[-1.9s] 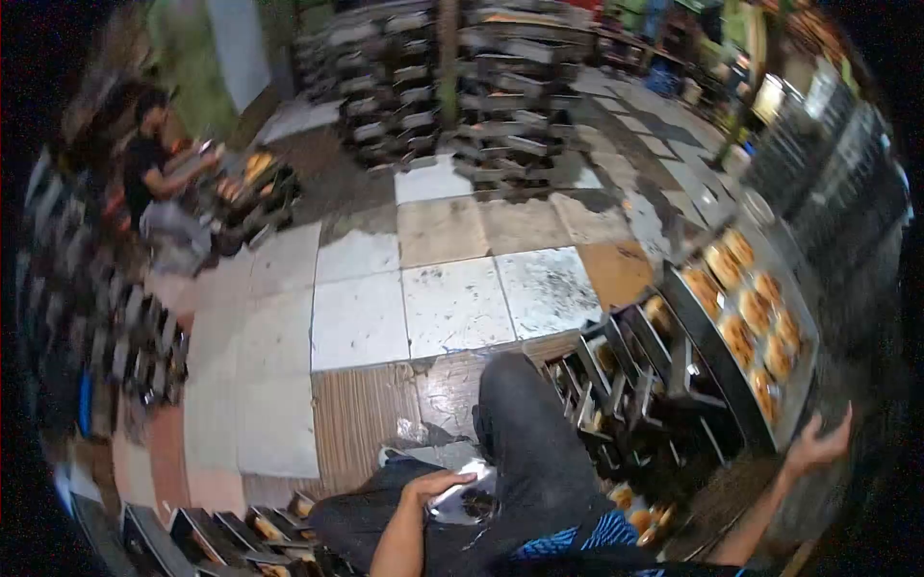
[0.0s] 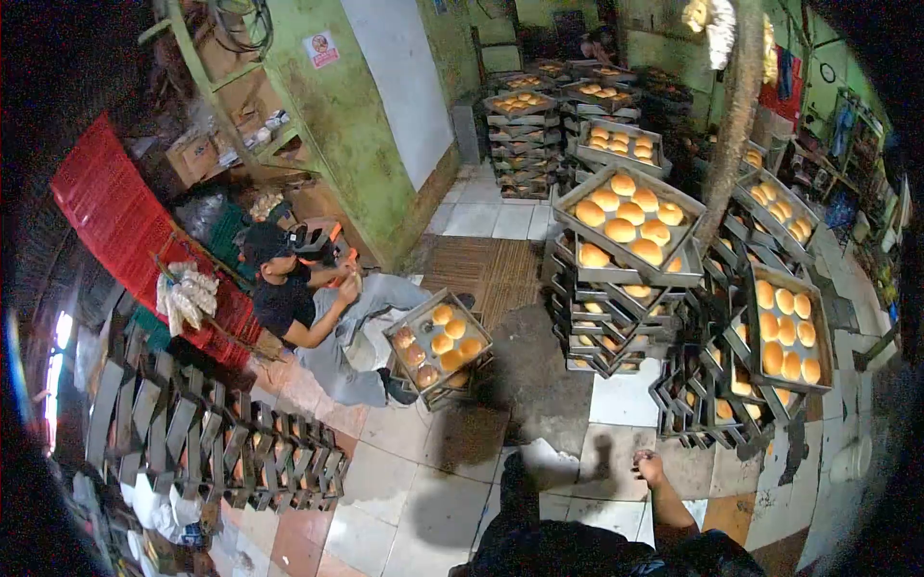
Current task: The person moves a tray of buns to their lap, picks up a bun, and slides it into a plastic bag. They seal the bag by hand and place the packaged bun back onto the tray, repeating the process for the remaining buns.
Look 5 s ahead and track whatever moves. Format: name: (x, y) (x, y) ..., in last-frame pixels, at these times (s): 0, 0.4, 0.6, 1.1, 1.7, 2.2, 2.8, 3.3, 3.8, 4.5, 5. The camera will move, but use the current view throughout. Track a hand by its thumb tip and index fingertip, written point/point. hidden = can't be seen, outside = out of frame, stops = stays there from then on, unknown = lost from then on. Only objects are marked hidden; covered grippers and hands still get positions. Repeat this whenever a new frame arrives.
left hand: (473, 553)/(478, 554) (445, 412)/(448, 410) (467, 326)/(467, 325) (463, 287)/(462, 293) (471, 164)/(474, 166) (430, 167)/(431, 173) (441, 125)/(442, 128) (511, 92)/(513, 98) (506, 72)/(506, 74) (501, 82)/(504, 87) (506, 89)/(513, 91)
right hand: (639, 458)/(635, 456) (622, 437)/(615, 447) (621, 389)/(616, 401) (604, 235)/(602, 245) (571, 209)/(572, 219) (530, 140)/(533, 147) (514, 143)/(517, 151) (496, 138)/(499, 146) (470, 134)/(469, 141) (485, 106)/(487, 109) (484, 99)/(484, 101)

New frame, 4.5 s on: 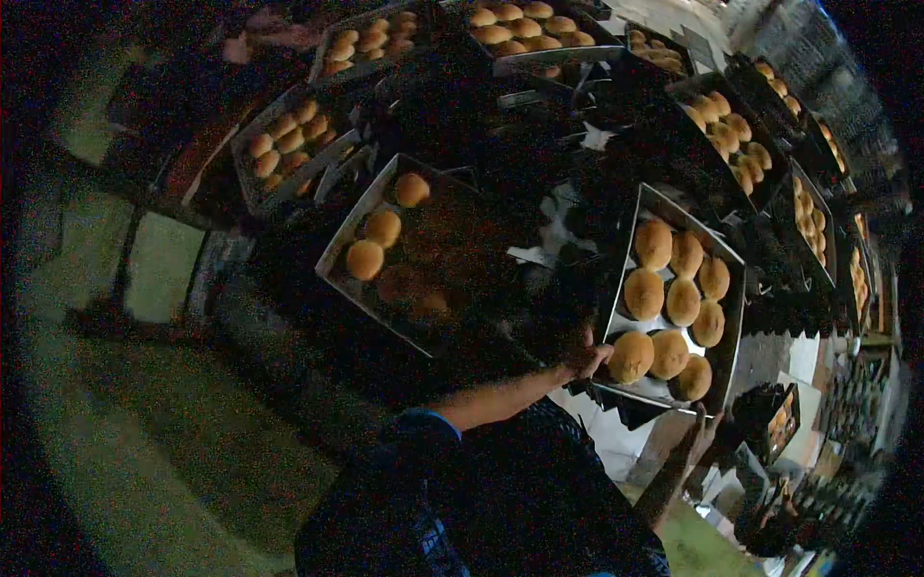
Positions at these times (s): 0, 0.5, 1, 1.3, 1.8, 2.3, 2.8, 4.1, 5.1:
metal tray of nine plain buns: (419, 252) (419, 252) (423, 242) (410, 213) (499, 96) (697, 274) (730, 325) (730, 350) (807, 385)
tall stack of metal bun trays: (614, 397) (614, 397) (614, 397) (614, 397) (614, 397) (614, 397) (614, 397) (632, 340) (731, 372)
left hand: (606, 353)/(600, 342) (583, 335)/(572, 310) (407, 343)/(409, 349) (367, 274)/(372, 281) (343, 134)/(345, 140) (610, 267)/(612, 261) (659, 277)/(654, 267) (471, 219)/(470, 218) (622, 253)/(617, 248)
right hand: (703, 413)/(721, 407) (673, 418)/(696, 417) (615, 461)/(614, 466) (676, 464)/(680, 472) (675, 384)/(692, 382) (644, 435)/(654, 435) (632, 374)/(619, 369) (622, 433)/(624, 437) (729, 420)/(736, 430)

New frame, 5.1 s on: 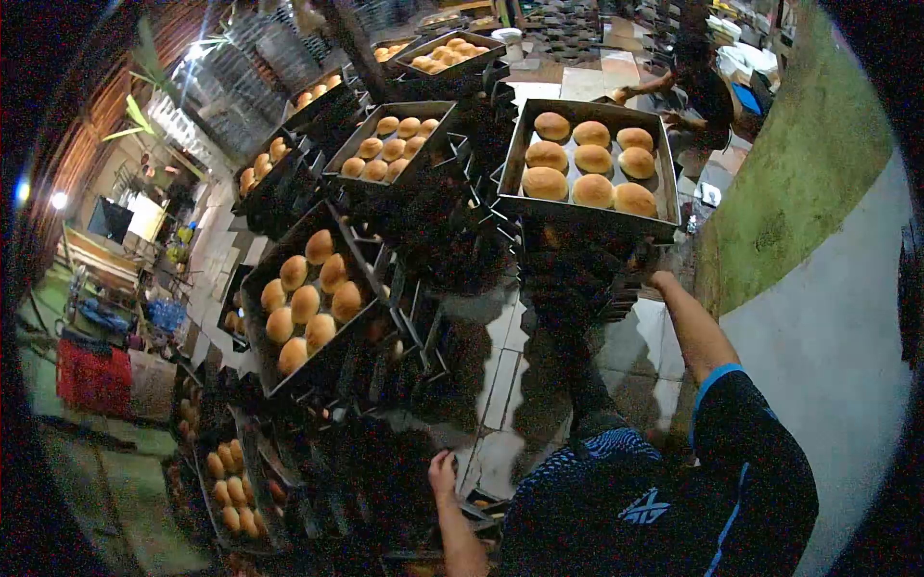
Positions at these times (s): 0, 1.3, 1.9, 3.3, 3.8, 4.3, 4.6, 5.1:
metal tray of nine plain buns: (589, 166) (573, 76) (578, 46) (551, 2) (551, 2) (551, 2) (551, 8) (551, 25)
tall stack of metal bun trays: (577, 274) (580, 195) (582, 131) (567, 45) (567, 45) (567, 45) (565, 41) (569, 63)
left hand: (452, 451)/(447, 449) (527, 199)/(529, 204) (545, 116)/(550, 120) (530, 75)/(532, 83) (541, 214)/(543, 227) (525, 119)/(522, 123) (502, 86)/(507, 89) (497, 112)/(499, 114)
right hand: (633, 263)/(643, 244) (652, 253)/(663, 253) (668, 296)/(668, 299) (639, 112)/(640, 116) (654, 177)/(658, 185) (620, 81)/(623, 83) (630, 65)/(630, 69) (623, 72)/(618, 80)

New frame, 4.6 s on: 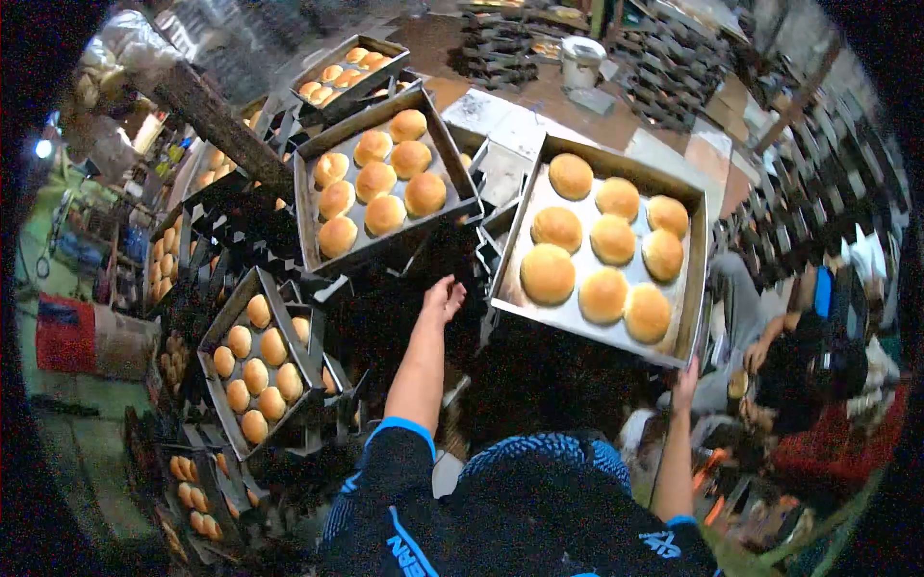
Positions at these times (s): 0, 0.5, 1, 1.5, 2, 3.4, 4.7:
metal tray of nine plain buns: (606, 248) (603, 217) (604, 213) (611, 176) (611, 176) (607, 137) (565, 46)
tall stack of metal bun trays: (563, 368) (566, 352) (564, 327) (570, 278) (570, 278) (613, 225) (573, 94)
left hand: (451, 274)/(458, 282) (454, 266)/(458, 267) (444, 316)/(448, 322) (462, 371)/(466, 377) (468, 333)/(467, 340) (552, 188)/(555, 194) (524, 77)/(525, 83)
right hand: (688, 361)/(688, 350) (661, 380)/(644, 378) (669, 342)/(657, 325) (664, 292)/(657, 310) (629, 391)/(628, 399) (665, 283)/(657, 294) (636, 207)/(631, 214)

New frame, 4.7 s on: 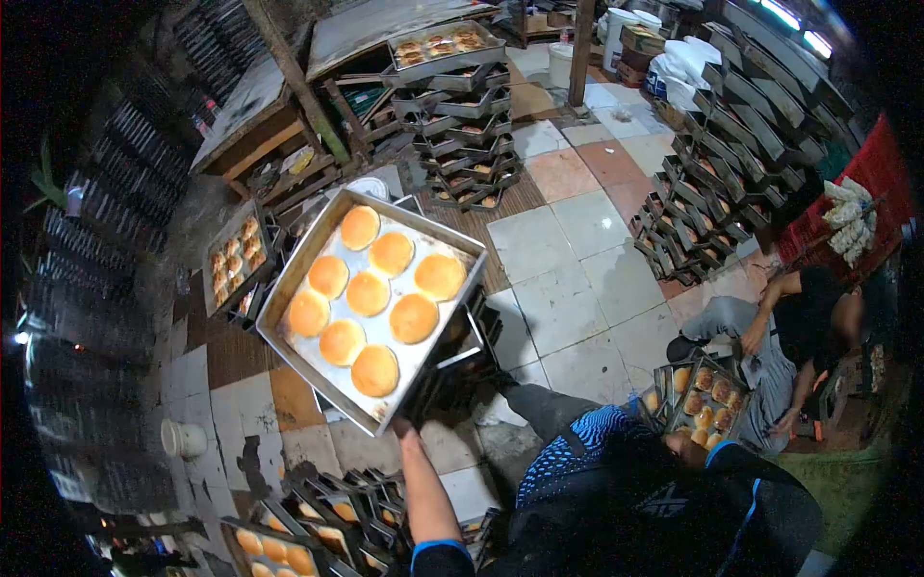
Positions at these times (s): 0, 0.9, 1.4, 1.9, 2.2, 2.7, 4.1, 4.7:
metal tray of nine plain buns: (371, 303) (394, 317) (375, 342) (387, 335) (381, 327) (394, 325) stops
tall stack of metal bun trays: (455, 361) (485, 380) (444, 296) (451, 277) (433, 254) (404, 301) stops
left hand: (390, 407)/(397, 406) (410, 424)/(416, 428) (467, 352)/(471, 357) (528, 331)/(534, 333) (505, 286)/(507, 287) (468, 223)/(476, 221) (339, 155)/(345, 149) (386, 204)/(386, 207)
right hand: (657, 439)/(657, 447) (601, 371)/(598, 380) (650, 242)/(651, 245) (428, 153)/(429, 155) (423, 179)/(428, 184) (343, 215)/(348, 208) (315, 239)/(314, 242) (359, 236)/(363, 245)

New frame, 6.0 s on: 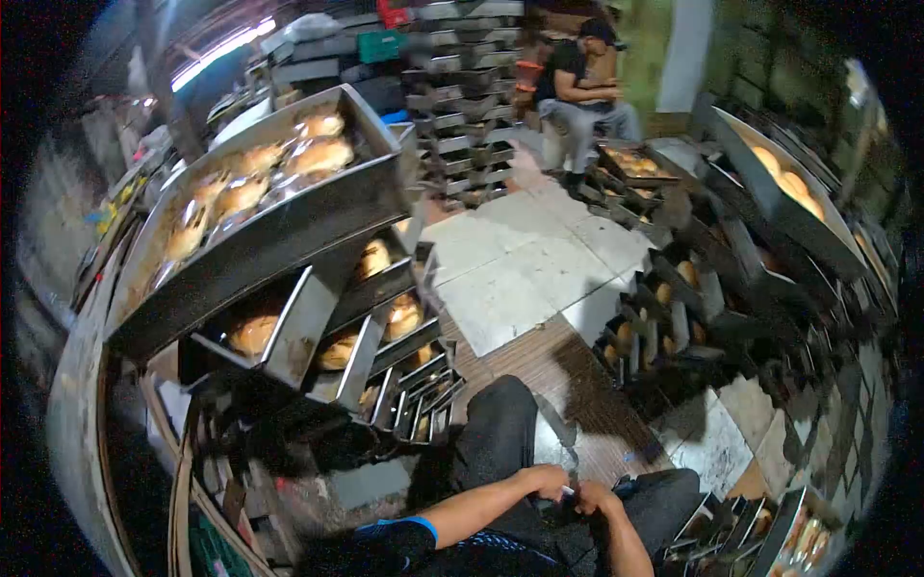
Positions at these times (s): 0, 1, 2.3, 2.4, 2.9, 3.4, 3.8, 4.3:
bundle of clear plastic bags: (567, 495) (556, 491) (578, 521) (580, 524) (580, 524) (594, 536) (620, 566) (620, 566)
metal tray of nine plain buns: (783, 185) (795, 213) (630, 437) (639, 428) (644, 402) (640, 407) (648, 414) (683, 446)
left hand: (553, 501)/(554, 496) (532, 495)/(528, 489) (562, 458)/(547, 432) (576, 443)/(549, 414) (582, 421)/(577, 418) (563, 509)/(571, 494) (581, 500)/(579, 493) (611, 507)/(608, 501)
right hand: (575, 511)/(577, 500) (820, 232)/(826, 241) (641, 542)/(656, 507) (649, 527)/(665, 492) (644, 491)/(655, 473) (647, 482)/(647, 478) (643, 486)/(651, 481) (631, 507)/(662, 491)

